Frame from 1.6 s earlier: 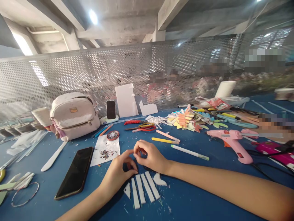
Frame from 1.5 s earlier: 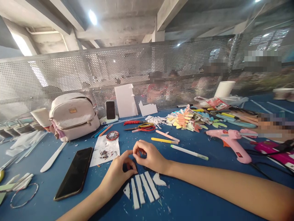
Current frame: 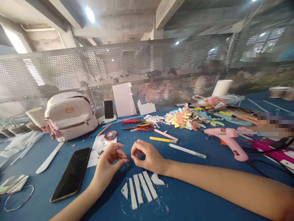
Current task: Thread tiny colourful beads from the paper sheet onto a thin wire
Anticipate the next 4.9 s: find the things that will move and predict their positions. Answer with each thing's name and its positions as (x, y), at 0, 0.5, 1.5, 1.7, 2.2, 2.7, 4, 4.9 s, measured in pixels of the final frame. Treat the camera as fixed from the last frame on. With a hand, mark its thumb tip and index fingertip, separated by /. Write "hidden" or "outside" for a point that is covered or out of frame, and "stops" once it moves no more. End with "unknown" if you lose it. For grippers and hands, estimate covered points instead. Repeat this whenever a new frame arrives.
tiny bead: (128, 160) (128, 162) (128, 162) (128, 162) (128, 162) (129, 163) (129, 163) (130, 166)
left hand: (127, 157)/(123, 147) (125, 160)/(121, 148) (125, 160)/(122, 150) (126, 160)/(123, 150) (126, 161)/(123, 150) (126, 161)/(124, 150) (125, 161)/(124, 147) (126, 164)/(125, 152)
right hand: (133, 156)/(135, 158) (134, 159)/(136, 161) (135, 160)/(138, 163) (135, 160)/(137, 163) (135, 160)/(137, 163) (134, 161)/(136, 164) (130, 161)/(131, 161) (134, 164)/(137, 164)

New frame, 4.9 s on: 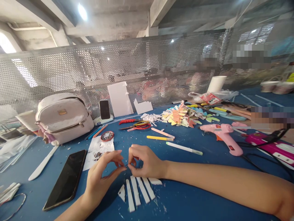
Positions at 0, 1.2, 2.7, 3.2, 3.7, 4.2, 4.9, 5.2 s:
thin beaded wire: (128, 166) (127, 166) (138, 151) (139, 142) (137, 152) stops
left hand: (122, 165)/(120, 153) (121, 166)/(121, 154) (122, 138)/(127, 128) (131, 124)/(138, 111) (119, 134)/(121, 119) (103, 150)/(104, 151) stops
right hand: (131, 165)/(133, 165) (132, 165)/(132, 166) (135, 140)/(128, 141) (137, 135)/(133, 135) (133, 139)/(132, 143) (130, 142)/(130, 146) stops

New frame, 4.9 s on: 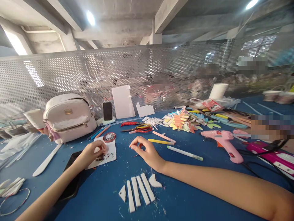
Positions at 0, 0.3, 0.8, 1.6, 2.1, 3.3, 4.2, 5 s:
thin beaded wire: (136, 155) (137, 154) (137, 155) (137, 156) (137, 155) (132, 159) (132, 164) (132, 164)
tiny bead: hidden hidden hidden hidden hidden (125, 158) (129, 166) (128, 165)
left hand: (105, 149)/(105, 152) (105, 149)/(105, 151) (110, 147)/(110, 150) (112, 146)/(111, 149) (111, 146)/(109, 149) (124, 157)/(122, 153) (125, 165)/(123, 154) (125, 164)/(123, 152)
right hand: (132, 145)/(131, 149) (132, 145)/(131, 148) (131, 145)/(131, 149) (131, 145)/(131, 149) (131, 145)/(131, 149) (132, 154)/(135, 159) (134, 162)/(138, 166) (134, 163)/(138, 166)

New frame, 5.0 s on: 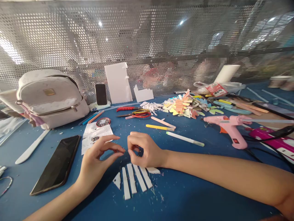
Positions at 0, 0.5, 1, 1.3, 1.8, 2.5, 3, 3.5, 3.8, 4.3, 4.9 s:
right hand: (131, 151)/(136, 154) (131, 152)/(135, 154) (130, 156)/(133, 156) (130, 155)/(133, 156) (130, 151)/(135, 154) (132, 151)/(136, 154) (132, 151)/(136, 154) (132, 152)/(136, 156) (132, 153)/(135, 156) (129, 154)/(131, 157) (122, 151)/(125, 155)

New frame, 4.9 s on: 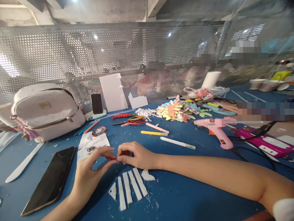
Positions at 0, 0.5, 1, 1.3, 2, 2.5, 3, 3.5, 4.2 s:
thin beaded wire: (120, 160) (121, 159) (123, 152) (123, 153) (120, 155) (121, 159) stops
left hand: (114, 159)/(112, 151) (117, 160)/(115, 152) (119, 165)/(116, 170) (119, 165)/(116, 168) (114, 156)/(112, 151) (114, 160)/(113, 153) stops
right hand: (117, 160)/(119, 163) (118, 154)/(122, 158) (122, 145)/(124, 151) (122, 146)/(124, 151) (122, 152)/(125, 156) (124, 159)/(128, 161) stops

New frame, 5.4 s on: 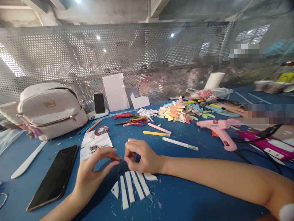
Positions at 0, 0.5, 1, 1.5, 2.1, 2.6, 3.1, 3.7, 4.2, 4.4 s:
thin beaded wire: (124, 159) (124, 159) (123, 160) (123, 160) (124, 161) (126, 161) (126, 161) (124, 156) (133, 153) (128, 152)
left hand: (116, 160)/(116, 153) (116, 161)/(115, 153) (115, 161)/(116, 155) (116, 159)/(118, 158) (116, 162)/(122, 160) (115, 161)/(124, 159) (116, 162)/(124, 158) (118, 153)/(123, 148) (117, 134)/(121, 126) (117, 138)/(122, 131)
right hand: (127, 158)/(132, 160) (127, 158)/(132, 161) (126, 161)/(130, 163) (126, 162)/(129, 164) (127, 162)/(129, 164) (127, 164)/(130, 165) (126, 163)/(130, 164) (119, 163)/(122, 159) (123, 143)/(124, 146) (122, 147)/(122, 146)

